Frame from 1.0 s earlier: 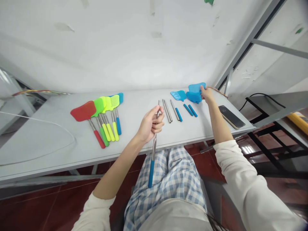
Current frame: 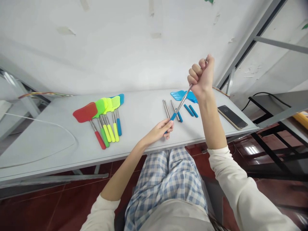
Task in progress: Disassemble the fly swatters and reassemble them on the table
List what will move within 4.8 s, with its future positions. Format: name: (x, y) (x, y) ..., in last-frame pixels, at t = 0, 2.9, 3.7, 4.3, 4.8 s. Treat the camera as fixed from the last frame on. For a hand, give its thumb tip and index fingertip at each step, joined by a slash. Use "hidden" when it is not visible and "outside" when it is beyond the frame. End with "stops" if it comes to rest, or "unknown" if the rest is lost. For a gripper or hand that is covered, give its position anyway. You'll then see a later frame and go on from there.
telescopic metal rod: (187, 94) (175, 110) hidden hidden hidden
blue swatter head: (121, 99) (126, 102) (166, 88) (178, 82) (219, 73)
telescopic metal rod: (117, 114) hidden (160, 116) (159, 128) (153, 163)
blue handle grip: (119, 127) (135, 132) (154, 142) (146, 162) (136, 202)
left hand: (175, 121)/(172, 127) (133, 119)/(130, 113) (167, 116)/(162, 111) (167, 118)/(168, 126) (175, 116)/(171, 126)
right hand: (213, 48)/(203, 67) (176, 107)/(175, 109) (169, 85)/(163, 88) (181, 79)/(175, 81) (221, 73)/(211, 75)

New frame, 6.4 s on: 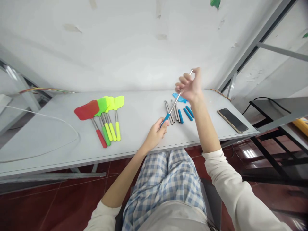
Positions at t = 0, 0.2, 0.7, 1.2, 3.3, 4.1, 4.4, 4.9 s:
telescopic metal rod: (179, 96) (169, 100) (174, 98) (164, 111) hidden hidden hidden hidden
blue handle grip: (166, 119) (162, 115) (164, 110) (144, 107) hidden hidden hidden hidden
yellow swatter head: (119, 101) (119, 101) (119, 101) (119, 101) (119, 101) (119, 101) (119, 101) (168, 99)
telescopic metal rod: (116, 116) (116, 116) (116, 116) (116, 116) (116, 116) (116, 116) (132, 119) (158, 123)
yellow handle grip: (118, 131) (118, 131) (118, 131) (118, 131) (118, 131) (118, 131) (131, 133) (153, 136)
telescopic metal rod: (168, 111) hidden hidden hidden (158, 117) (160, 117) stops
telescopic metal rod: (170, 112) hidden hidden hidden (160, 117) (175, 113) stops
telescopic metal rod: (174, 111) hidden hidden hidden (164, 114) (165, 113) (165, 113) hidden
left hand: (169, 119)/(167, 125) (166, 115)/(166, 121) (165, 112)/(161, 119) (146, 110)/(147, 107) unknown
right hand: (189, 68)/(185, 80) (174, 82)/(167, 91) (181, 82)/(176, 95) (158, 104)/(158, 100) (159, 111)/(164, 106) (181, 116)/(180, 111) (184, 122)/(183, 117) (166, 109)/(158, 109)

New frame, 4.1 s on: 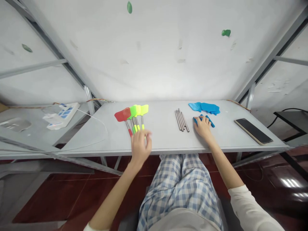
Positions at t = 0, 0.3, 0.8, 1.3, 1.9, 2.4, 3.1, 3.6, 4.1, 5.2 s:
yellow swatter head: (144, 109) (144, 109) (185, 108) (199, 104) (224, 81) (203, 104) (201, 107) stops
telescopic metal rod: (142, 119) (154, 122) (177, 126) (185, 128) (171, 134) (175, 125) (186, 120) (187, 110) (184, 112) (187, 116)
yellow handle grip: (143, 127) (153, 130) (172, 136) (169, 157) (167, 160) (168, 150) (183, 146) (178, 123) (172, 115) (167, 108)
right hand: (197, 123)/(196, 118) (200, 128)/(199, 124) (184, 114)/(177, 114) (201, 100)/(196, 100) (230, 80)/(226, 82) (205, 103)/(211, 100) (191, 93)/(188, 104) (198, 89)/(197, 100) (191, 108)/(188, 109) (182, 106)/(185, 104)

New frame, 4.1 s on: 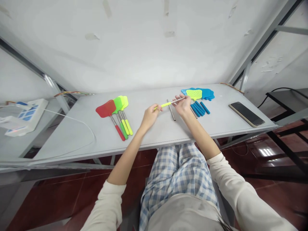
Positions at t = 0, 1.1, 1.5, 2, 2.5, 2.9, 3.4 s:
telescopic metal rod: (178, 100) (181, 105) (175, 110) hidden hidden hidden hidden
yellow handle grip: (164, 105) (157, 97) (162, 100) (161, 98) (159, 97) (157, 101) (171, 104)
telescopic metal rod: (171, 111) (171, 111) (171, 111) (169, 112) (165, 112) (162, 111) (162, 111)
telescopic metal rod: hidden hidden (186, 108) (173, 111) (168, 111) (166, 111) (166, 111)
left hand: (161, 106)/(162, 112) (157, 100)/(161, 105) (163, 103)/(166, 109) (162, 102)/(165, 107) (160, 101)/(163, 106) (158, 105)/(161, 110) (173, 109)/(173, 112)
right hand: (184, 96)/(181, 97) (175, 94)/(177, 91) (186, 102)/(186, 100) (167, 103)/(168, 103) (172, 105)/(172, 103) (173, 101)/(169, 99) (169, 97)/(167, 104)

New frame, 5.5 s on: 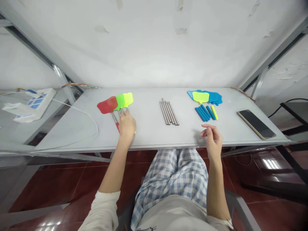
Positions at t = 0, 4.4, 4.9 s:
yellow swatter head: (129, 98) (204, 78) (212, 76)
telescopic metal rod: hidden (180, 132) (175, 140)
yellow handle grip: hidden (170, 161) (163, 175)
right hand: (208, 128)/(202, 127) (212, 68)/(204, 72) (226, 71)/(219, 73)

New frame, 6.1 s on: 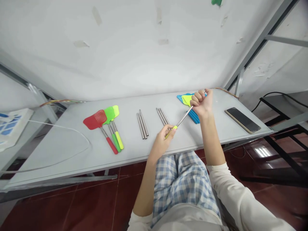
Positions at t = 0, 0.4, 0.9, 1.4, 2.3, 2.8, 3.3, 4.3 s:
telescopic metal rod: (186, 115) (180, 115) (173, 110) (155, 122) hidden hidden hidden hidden
yellow handle grip: (171, 131) (168, 129) (162, 130) (134, 119) (147, 111) (177, 112) (208, 116) (210, 122)
yellow fly swatter: (115, 126) (115, 126) (115, 126) (115, 126) (115, 126) (115, 126) (115, 126) (177, 120)
left hand: (176, 130)/(176, 132) (173, 126)/(172, 128) (162, 125)/(158, 135) (136, 116)/(141, 124) (150, 109)/(152, 114) (171, 118)/(167, 110) (122, 127)/(118, 124) (172, 133)/(173, 136)
right hand: (207, 84)/(204, 96) (184, 105)/(184, 110) (187, 80)/(185, 94) (149, 112)/(150, 103) (156, 109)/(155, 110) (185, 102)/(185, 104) (207, 108)/(207, 109) (194, 79)/(188, 81)

